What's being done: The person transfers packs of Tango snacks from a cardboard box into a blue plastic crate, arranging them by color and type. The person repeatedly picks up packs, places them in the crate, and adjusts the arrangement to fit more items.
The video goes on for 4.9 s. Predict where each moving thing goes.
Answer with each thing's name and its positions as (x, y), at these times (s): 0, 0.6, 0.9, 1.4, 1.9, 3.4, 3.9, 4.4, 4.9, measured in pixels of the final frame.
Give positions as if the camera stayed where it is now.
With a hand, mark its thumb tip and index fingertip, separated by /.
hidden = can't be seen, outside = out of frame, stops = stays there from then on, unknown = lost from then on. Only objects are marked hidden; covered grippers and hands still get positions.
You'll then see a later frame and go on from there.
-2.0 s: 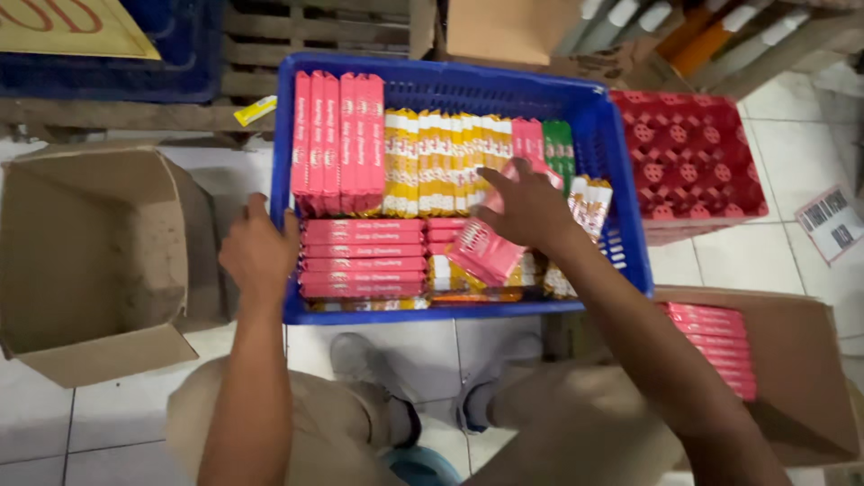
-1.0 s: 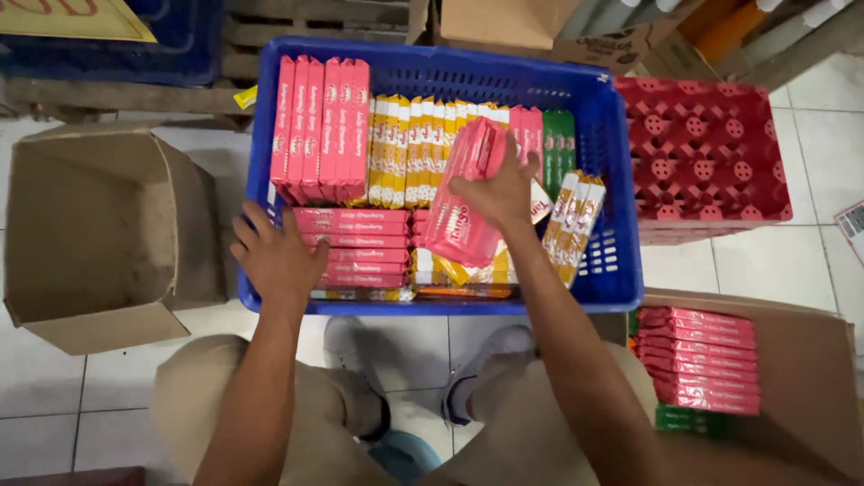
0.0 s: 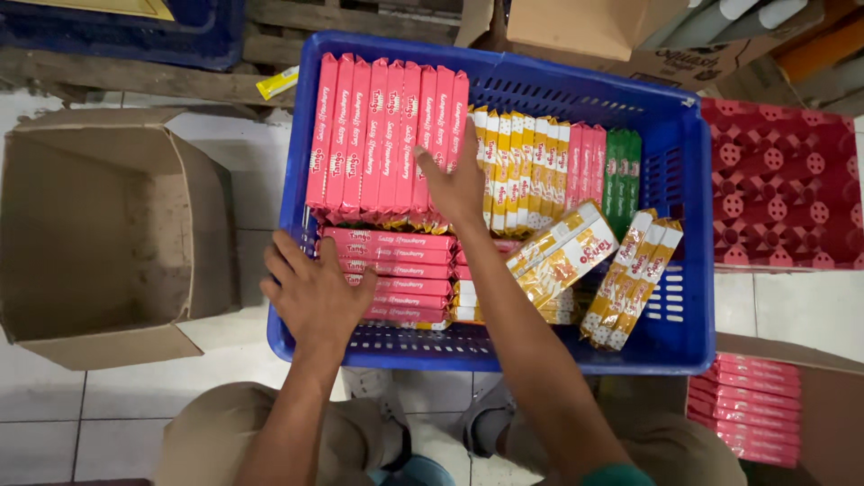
yellow and white Tango wafer bundle: (553, 257) (544, 269) (539, 264) (523, 243) (554, 255) (493, 146) (485, 150) stops
yellow and white Tango wafer bundle: (630, 278) (630, 278) (630, 278) (630, 278) (630, 278) (630, 278) (625, 282) (622, 279) (602, 215)
left hand: (366, 271)/(324, 247) (362, 271)/(323, 248) (363, 271)/(324, 250) (361, 269)/(323, 249) (360, 269)/(324, 248) (362, 272)/(330, 247) (370, 279)/(345, 239) (490, 367)/(467, 357) (510, 372)/(490, 343)
right hand: (418, 145)/(471, 117) (573, 303)/(514, 254) (561, 274)/(511, 241) (534, 270)/(510, 244) (527, 258)/(545, 220) (470, 160)/(483, 111) (592, 266)/(612, 221) (583, 271)/(611, 227) (570, 212)/(595, 160)

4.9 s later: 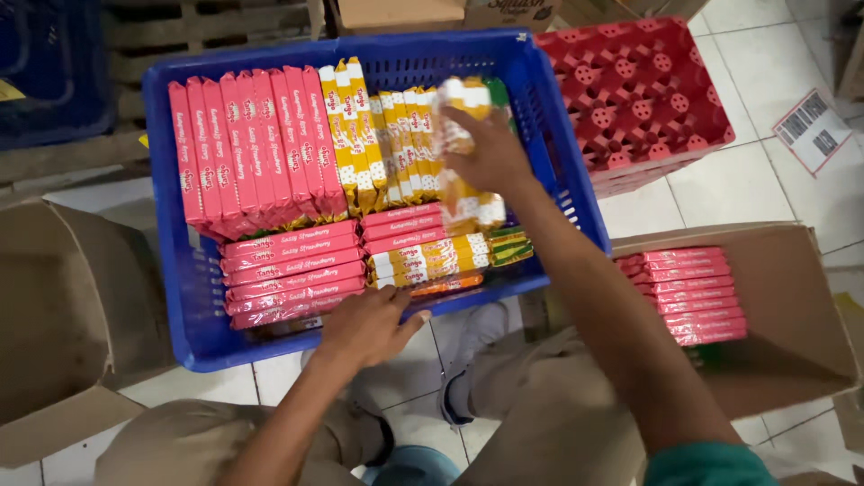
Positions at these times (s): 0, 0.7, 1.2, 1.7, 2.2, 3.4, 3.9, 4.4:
yellow and white Tango wafer bundle: (468, 155) (396, 127) (396, 125) (404, 146) stops
pink Tango wafer bundle: (702, 327) (702, 327) (702, 327) (702, 327) hidden (700, 334) (688, 335) (726, 333)
left hand: (423, 319)/(407, 302) (420, 320)/(402, 303) (420, 317)/(403, 302) (472, 315)/(484, 290) (555, 328)/(583, 281) (590, 333)/(604, 331) (568, 358)/(576, 362) (585, 355)/(597, 343)
right hand: (440, 162)/(443, 108) (370, 136)/(387, 102) (374, 119)/(381, 94) (478, 168)/(475, 152) (788, 270)/(776, 226) (673, 325)/(702, 335) (672, 328)/(714, 325) (745, 350)/(776, 347)

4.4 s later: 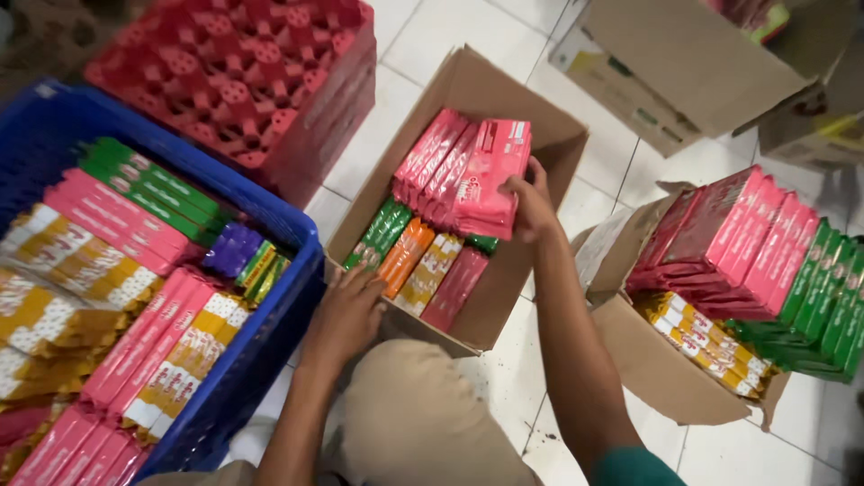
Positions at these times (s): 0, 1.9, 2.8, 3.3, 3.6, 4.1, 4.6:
pink Tango wafer bundle: (491, 175) (121, 348) stops
pink Tango wafer bundle: (452, 173) (463, 176) (464, 179) (457, 157) (309, 168) (10, 316) outside
left hand: (385, 308)/(388, 288) (336, 305)/(346, 259) (327, 291)/(345, 248) (326, 277)/(337, 242) (248, 225)/(261, 214) outside outside
right hand: (497, 186)/(526, 157) (451, 186)/(462, 167) (448, 176)/(480, 152) (452, 162)/(480, 120) (298, 216)/(325, 104) (53, 352)/outside (119, 294)/(88, 221)

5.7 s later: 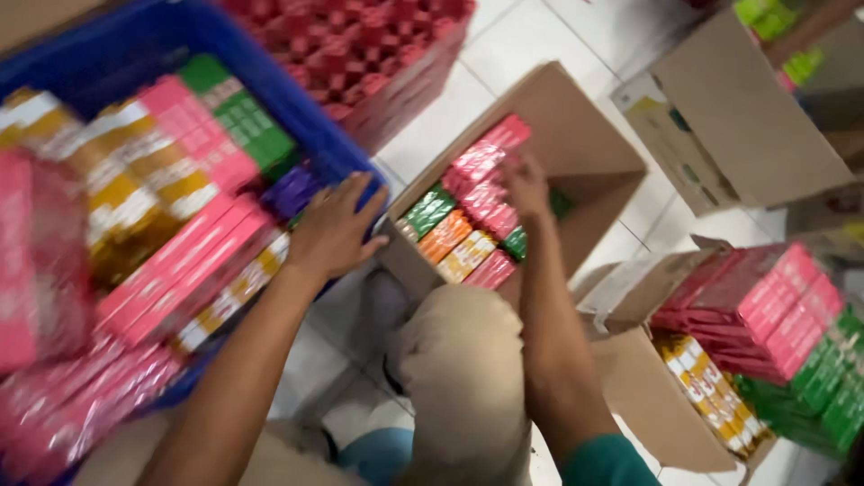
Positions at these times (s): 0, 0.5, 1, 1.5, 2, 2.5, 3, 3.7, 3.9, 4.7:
pink Tango wafer bundle: (485, 153) (498, 148) (499, 156) (515, 150) (442, 110) (167, 185) (116, 187) (106, 237) (121, 246) (121, 246)
left hand: (382, 236)/(384, 189) (409, 231)/(405, 186) (416, 222)/(404, 183) (411, 225)/(402, 178) (379, 201)/(379, 190) (141, 194)/(167, 185) (148, 243)/(20, 183) (126, 222)/(102, 187) (274, 250)/(250, 203) (412, 231)/(396, 217)
right hand: (502, 160)/(504, 149) (470, 162)/(482, 145) (473, 157)/(517, 142) (510, 160)/(555, 137) (448, 196)/(507, 67) (204, 251)/(157, 141) (275, 138)/(258, 105) (359, 122)/(339, 83) (416, 108)/(406, 75) (453, 219)/(456, 214)

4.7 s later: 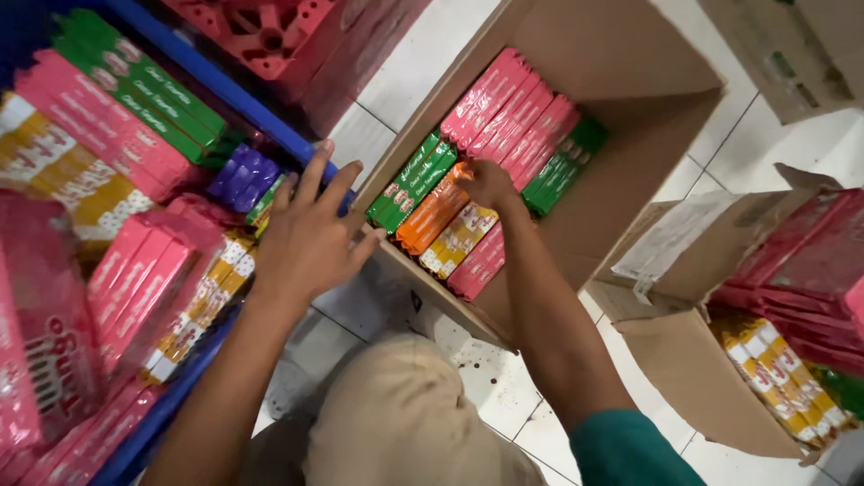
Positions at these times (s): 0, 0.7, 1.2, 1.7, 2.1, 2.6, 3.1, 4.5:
green Tango wafer bundle: (412, 182) (402, 178) (404, 177) (405, 174) (399, 184) (423, 198) hidden (184, 294)
left hand: (380, 236)/(359, 218) (376, 234)/(356, 216) (374, 233)/(353, 216) (374, 233)/(355, 215) (379, 232)/(358, 213) (384, 228)/(365, 164) (301, 280)/(217, 211) (231, 273)/(215, 241)
right hand: (455, 178)/(460, 168) (408, 148)/(435, 145) (423, 154)/(449, 152) (428, 159)/(444, 136) (413, 183)/(419, 138) (469, 171)/(488, 117) (395, 327)/(442, 198) (184, 107)/(200, 62)

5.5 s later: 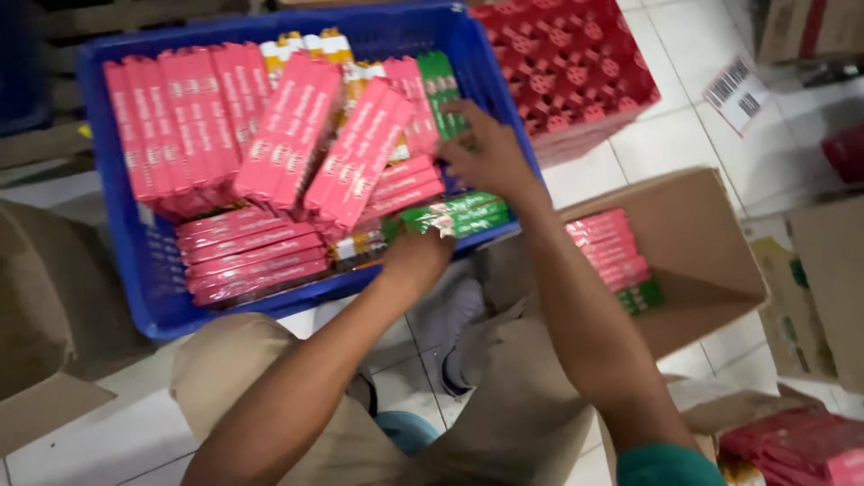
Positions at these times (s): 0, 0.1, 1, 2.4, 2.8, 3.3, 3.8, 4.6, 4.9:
pink Tango wafer bundle: (289, 131) (289, 131) (289, 131) (289, 131) (289, 131) (289, 131) (298, 128) (408, 136) (466, 90)
pink Tango wafer bundle: (359, 155) (359, 155) (425, 85) (376, 72) (367, 61) (366, 68) stops
left hand: (438, 250)/(443, 248) (424, 254)/(430, 254) (424, 263)/(433, 256) (439, 260)/(433, 253) (439, 260)/(433, 252) (443, 262)/(433, 246) (327, 171)/(263, 107) (415, 163)/(370, 123) (402, 177)/(384, 153)
right hand: (446, 149)/(440, 111) (383, 150)/(402, 99) (436, 77)/(450, 21) (363, 87)/(367, 53) (349, 97)/(364, 59) (372, 80)/(371, 50) (442, 142)/(437, 108) (414, 131)/(412, 102) (455, 83)/(483, 43)

